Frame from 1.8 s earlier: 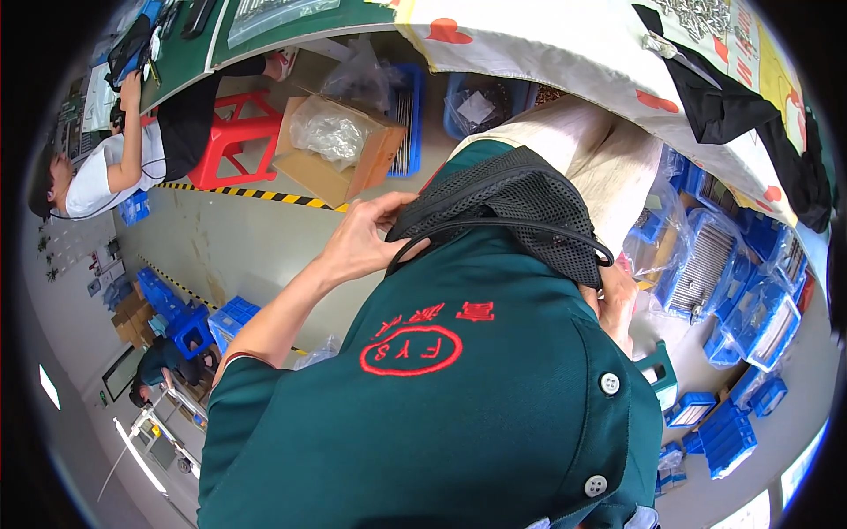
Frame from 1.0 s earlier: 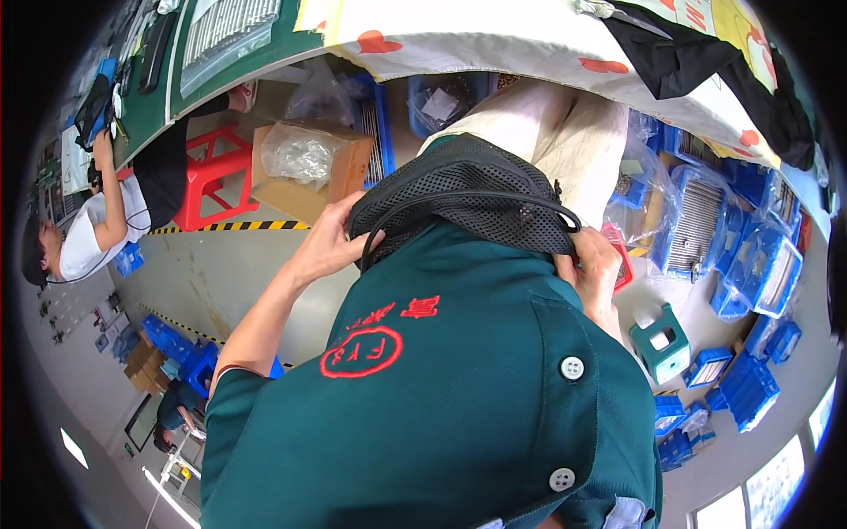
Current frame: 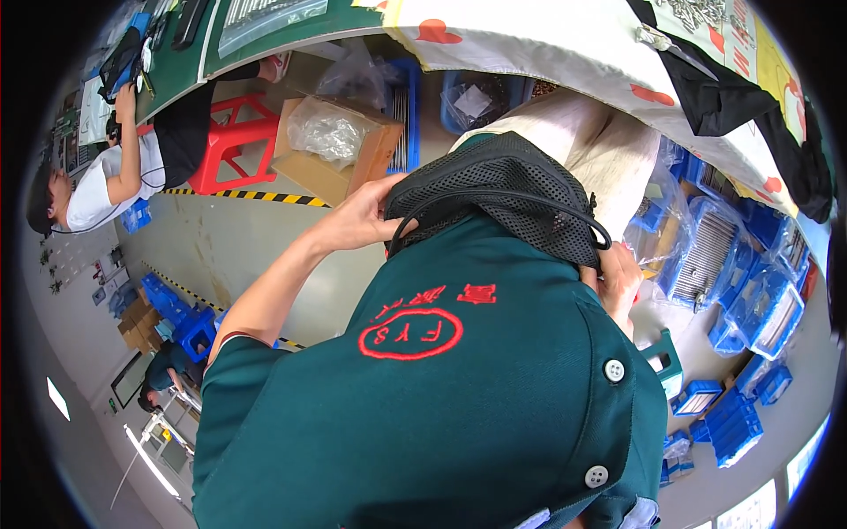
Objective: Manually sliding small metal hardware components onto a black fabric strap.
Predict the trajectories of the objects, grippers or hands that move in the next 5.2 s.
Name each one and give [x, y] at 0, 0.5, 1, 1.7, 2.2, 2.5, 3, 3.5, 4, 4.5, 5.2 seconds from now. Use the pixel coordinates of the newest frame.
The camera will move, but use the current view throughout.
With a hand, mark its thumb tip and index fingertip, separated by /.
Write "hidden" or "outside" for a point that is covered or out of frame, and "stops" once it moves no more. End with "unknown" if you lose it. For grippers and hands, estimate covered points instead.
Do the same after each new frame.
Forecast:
left hand: [414, 229]/[426, 191] [408, 221]/[420, 200] [404, 219]/[417, 204] [403, 221]/[421, 203] [388, 221]/[380, 204] [449, 175]/[422, 163] [591, 280]/[604, 274] [559, 254]/[559, 244] [516, 215]/[510, 206] [409, 224]/[406, 214] [450, 215]/[447, 206]

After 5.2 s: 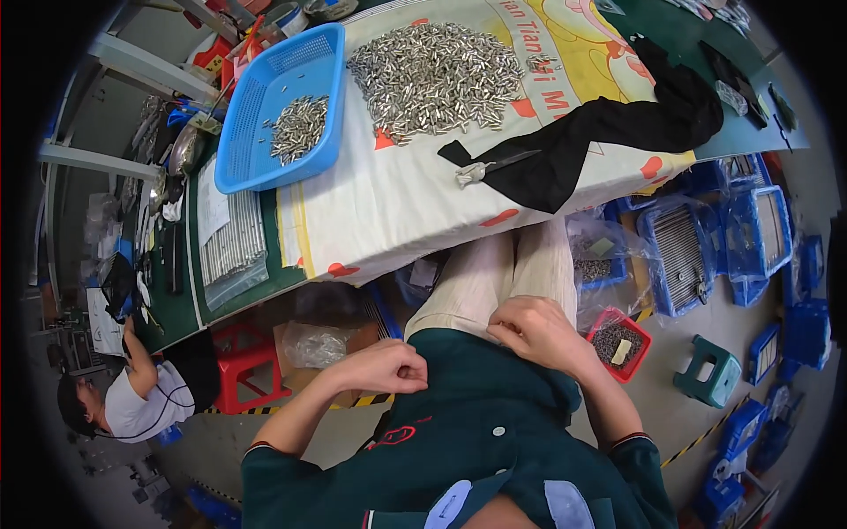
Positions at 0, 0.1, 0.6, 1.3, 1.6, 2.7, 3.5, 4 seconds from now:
metal blade tool with cloth-wrapped handle: [490, 167] [490, 167] [481, 171] [570, 118] [564, 125] [555, 134] [547, 134] [547, 132]
left hand: [412, 385]/[407, 380] [428, 309]/[426, 308] [401, 147]/[401, 143] [405, 137]/[406, 131] [479, 158]/[478, 152] [486, 166]/[485, 161] stops
right hand: [489, 330]/[496, 324] [503, 253]/[505, 246] [482, 179]/[473, 165] [579, 93]/[562, 112] [576, 93]/[560, 121] [585, 105]/[566, 138] [577, 91]/[560, 133] [576, 92]/[560, 131]

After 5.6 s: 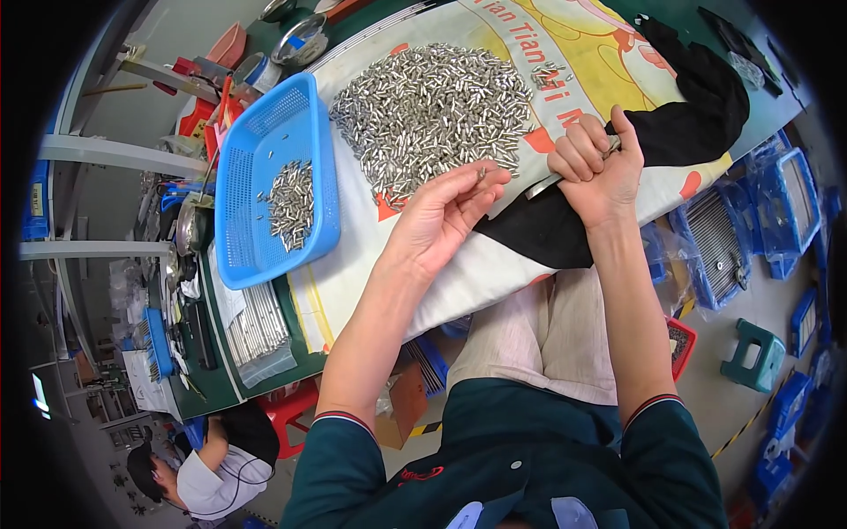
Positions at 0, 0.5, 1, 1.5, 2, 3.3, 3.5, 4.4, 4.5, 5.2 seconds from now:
metal blade tool with cloth-wrapped handle: [572, 169] [570, 166] [569, 167] [567, 167] [591, 200] [571, 205] [570, 202] [554, 204] [563, 201] [575, 203]
long black fabric sleeve: [655, 136] [655, 136] [655, 136] [655, 136] [655, 136] [655, 136] [655, 136] [638, 148] stops
small silver metal piece: [482, 173] [490, 174] [488, 173] [537, 218] [522, 223] stops
left hand: [464, 172]/[486, 165] [479, 171]/[487, 177] [474, 172]/[483, 171] [521, 219]/[519, 218] [511, 232]/[510, 223] stops

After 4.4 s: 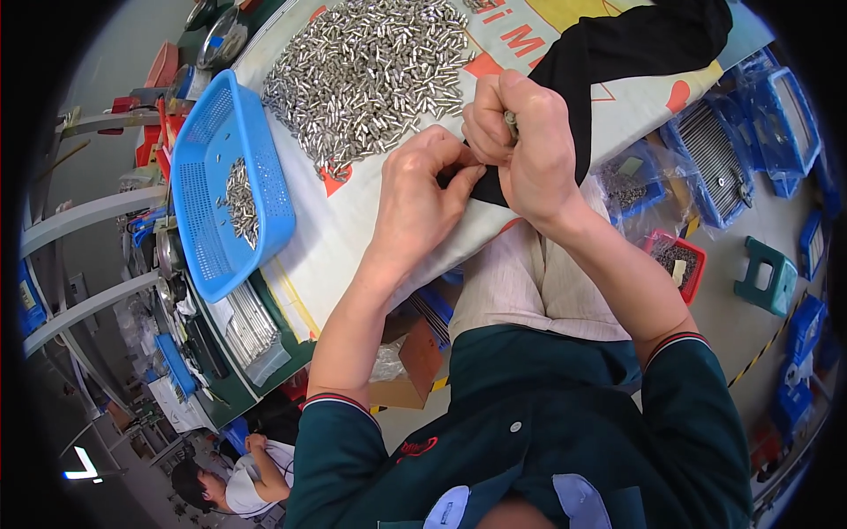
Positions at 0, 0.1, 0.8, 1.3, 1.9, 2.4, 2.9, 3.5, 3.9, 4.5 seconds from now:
metal blade tool with cloth-wrapped handle: [500, 138] [514, 131] [534, 131] [535, 134] [534, 132] [532, 131] [531, 129] [526, 131] [512, 136] [553, 107]
long black fabric sleeve: [596, 50] [597, 51] [608, 52] [608, 52] [608, 52] [608, 52] [608, 52] [608, 52] [609, 51] [628, 48]
right hand: [504, 76]/[507, 137] [518, 67]/[521, 125] [556, 64]/[554, 106] [556, 66]/[556, 115] [555, 64]/[554, 118] unknown

